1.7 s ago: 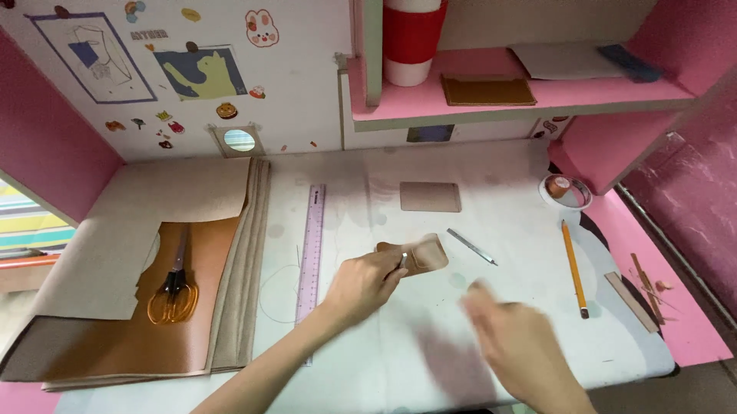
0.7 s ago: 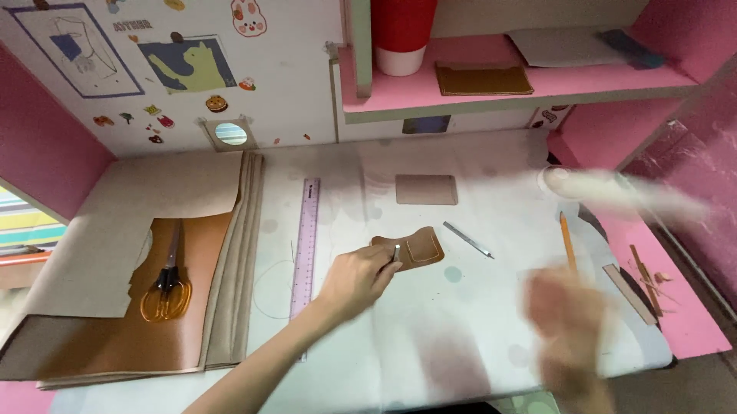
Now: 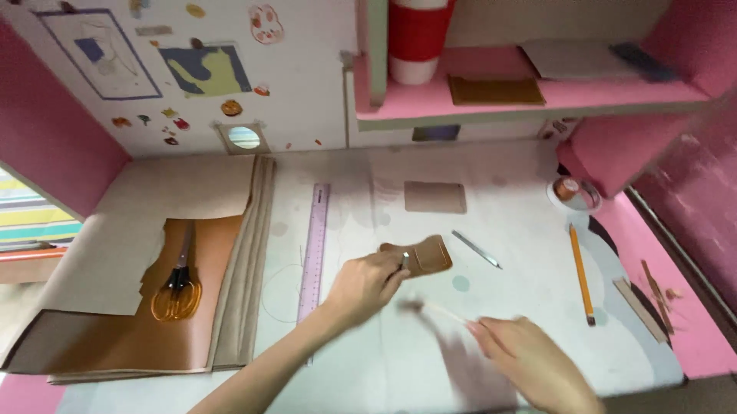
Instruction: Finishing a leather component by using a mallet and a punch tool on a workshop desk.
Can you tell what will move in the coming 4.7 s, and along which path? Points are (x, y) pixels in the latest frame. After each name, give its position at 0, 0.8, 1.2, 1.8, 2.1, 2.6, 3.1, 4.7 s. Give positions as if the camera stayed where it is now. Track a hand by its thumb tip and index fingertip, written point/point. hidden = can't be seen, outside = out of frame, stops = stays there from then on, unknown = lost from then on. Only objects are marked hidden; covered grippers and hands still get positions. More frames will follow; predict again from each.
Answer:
small white mallet: (447, 315) (644, 245) (452, 238) (655, 238) (444, 270) (428, 306) (437, 297) (446, 291)
right hand: (478, 321)/(494, 349) (616, 299)/(590, 300) (506, 296)/(502, 308) (579, 294)/(568, 294) (475, 311)/(483, 314) (465, 323)/(476, 326) (470, 314)/(486, 343) (477, 315)/(489, 331)

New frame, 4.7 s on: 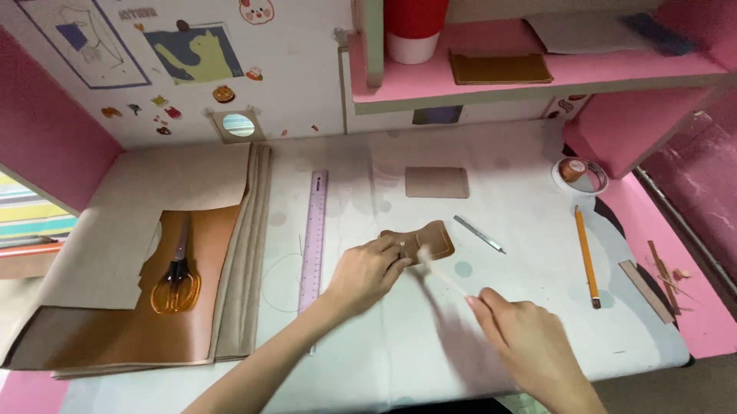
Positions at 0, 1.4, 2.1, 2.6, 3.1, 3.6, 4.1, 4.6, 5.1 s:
small white mallet: (447, 279) (543, 305) (445, 260) (434, 260) (436, 264) (443, 205) (404, 203) (394, 157) (390, 179)
metal punch tool: (402, 250) (401, 248) (401, 253) (405, 250) (402, 248) (396, 244) (411, 248) (382, 212) (383, 202)
stitched brown leather piece: (419, 243) (419, 243) (419, 243) (419, 243) (419, 243) (416, 246) (412, 248) (404, 215) (394, 208)
left hand: (404, 259)/(396, 264) (403, 259)/(391, 262) (404, 262)/(392, 263) (402, 261)/(393, 268) (403, 260)/(393, 264) (402, 249)/(394, 258) (403, 253)/(394, 270) (387, 215)/(374, 229) (386, 205)/(375, 218)
right hand: (477, 303)/(490, 319) (541, 320)/(531, 343) (478, 296)/(478, 305) (462, 298)/(473, 303) (466, 302)/(480, 303) (449, 237)/(448, 257) (412, 247)/(425, 232) (395, 209)/(412, 190) (393, 207)/(409, 203)

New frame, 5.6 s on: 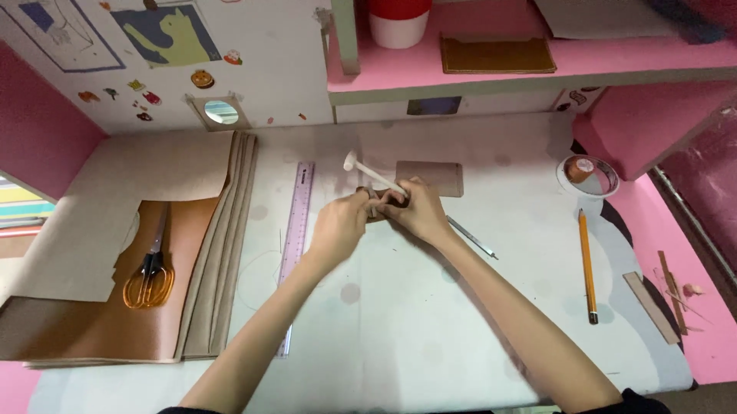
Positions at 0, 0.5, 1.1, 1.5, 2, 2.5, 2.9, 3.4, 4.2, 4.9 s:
small white mallet: (378, 178) (377, 179) (378, 178) (378, 178) (380, 179) (378, 179) (380, 179) (402, 178) (409, 156) (404, 187)
metal punch tool: (372, 198) (353, 198) (352, 197) (353, 198) (355, 199) (363, 202) (365, 202) (370, 200) (373, 195) (376, 197)
left hand: (367, 208)/(366, 213) (358, 195)/(366, 210) (357, 193)/(363, 210) (357, 196)/(366, 207) (359, 197)/(365, 212) (369, 203)/(363, 226) (368, 205)/(362, 226) (370, 205)/(365, 217) stops
right hand: (378, 210)/(400, 206) (378, 218)/(400, 206) (378, 219)/(399, 205) (380, 219)/(402, 206) (379, 220)/(399, 207) (379, 220)/(396, 209) (377, 219)/(398, 208) (431, 181)/(435, 210) (434, 192)/(439, 200) (431, 201)/(446, 214)

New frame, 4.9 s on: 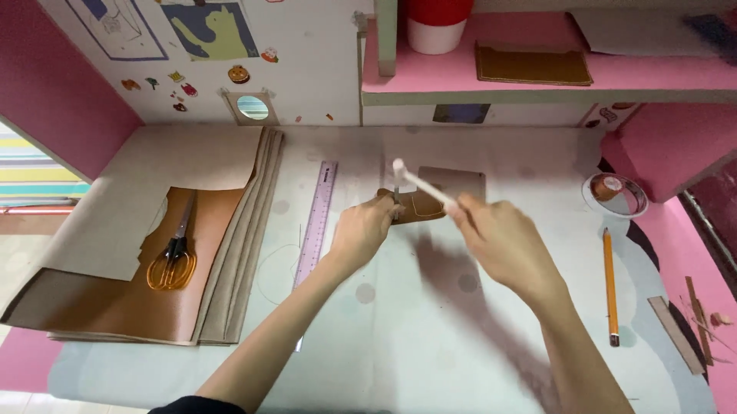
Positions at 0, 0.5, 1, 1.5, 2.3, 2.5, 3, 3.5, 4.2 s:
small white mallet: (428, 189) (465, 141) (443, 168) (426, 157) (444, 196) (449, 206) stops
metal punch tool: (396, 198) (395, 197) (394, 197) (394, 199) hidden hidden hidden hidden (363, 183)
left hand: (395, 207)/(383, 220) (393, 208)/(384, 220) (398, 209)/(385, 221) (399, 209)/(385, 221) (394, 213)/(387, 223) (380, 217)/(381, 214) (383, 223)/(383, 222) (385, 223)/(385, 224) (374, 190)/(384, 207)
right hand: (455, 205)/(468, 219) (480, 181)/(477, 202) (469, 189)/(474, 199) (453, 188)/(449, 196) (397, 192)/(398, 183) (384, 160)/(388, 203) (386, 159)/(393, 201) (389, 163)/(399, 201) (444, 152)/(432, 160)

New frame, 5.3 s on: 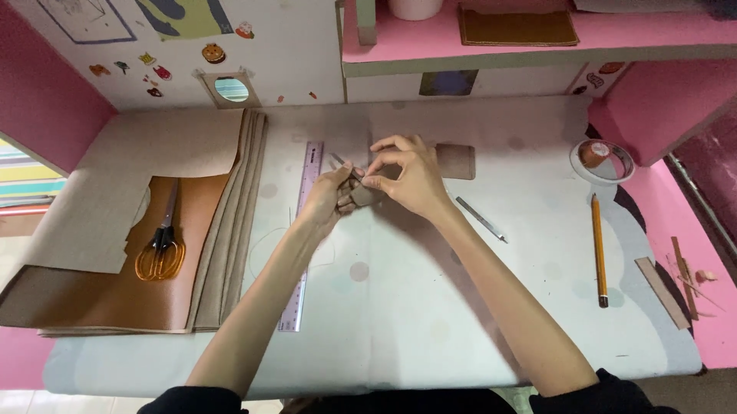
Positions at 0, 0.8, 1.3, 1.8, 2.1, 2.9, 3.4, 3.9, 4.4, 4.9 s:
metal punch tool: (344, 166) (337, 164) (348, 163) (359, 163) (358, 163) (357, 166) (356, 164) (354, 169) (340, 170) (338, 173)
stitched brown leather piece: (368, 190) (367, 174) (349, 156) (346, 150) (349, 146) (351, 148) (354, 145) (355, 156) (386, 155) (384, 156)
left hand: (349, 164)/(363, 175) (341, 159)/(356, 167) (341, 159)/(349, 160) (352, 162)/(355, 160) (350, 163)/(353, 161) (350, 166)/(351, 164) (349, 163)/(351, 161) (346, 162)/(354, 165) stops
right hand: (365, 181)/(369, 177) (356, 171)/(370, 161) (357, 167)/(358, 160) (370, 162)/(369, 151) (367, 164)/(367, 158) (364, 165)/(362, 159) (368, 163)/(363, 156) (370, 156)/(376, 151) (368, 171)/(381, 134) (369, 167)/(390, 142)

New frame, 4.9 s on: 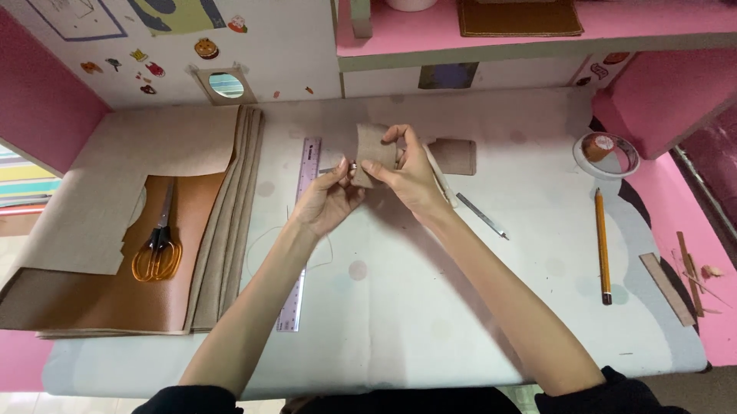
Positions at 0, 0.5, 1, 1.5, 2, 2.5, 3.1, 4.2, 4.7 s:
metal punch tool: (335, 169) (336, 170) (342, 162) (365, 181) (365, 182) (365, 184) (364, 186) (368, 188) (386, 193)
stitched brown leather piece: (374, 154) (376, 153) (397, 159) (406, 178) (396, 200) (401, 207) stops
left hand: (344, 162)/(351, 164) (345, 162)/(351, 163) (371, 165)/(367, 163) (388, 192)/(387, 191) (386, 195)/(387, 194) (385, 203)/(387, 199) (381, 208)/(382, 203) (384, 212)/(384, 209) (388, 216)/(379, 215)
right hand: (365, 163)/(387, 136) (369, 163)/(393, 145) (408, 168)/(419, 143) (408, 158)/(420, 149) (390, 177)/(403, 176) (392, 196)/(393, 183) (400, 222)/(391, 195) (388, 206)/(393, 197) (375, 139)/(340, 169)

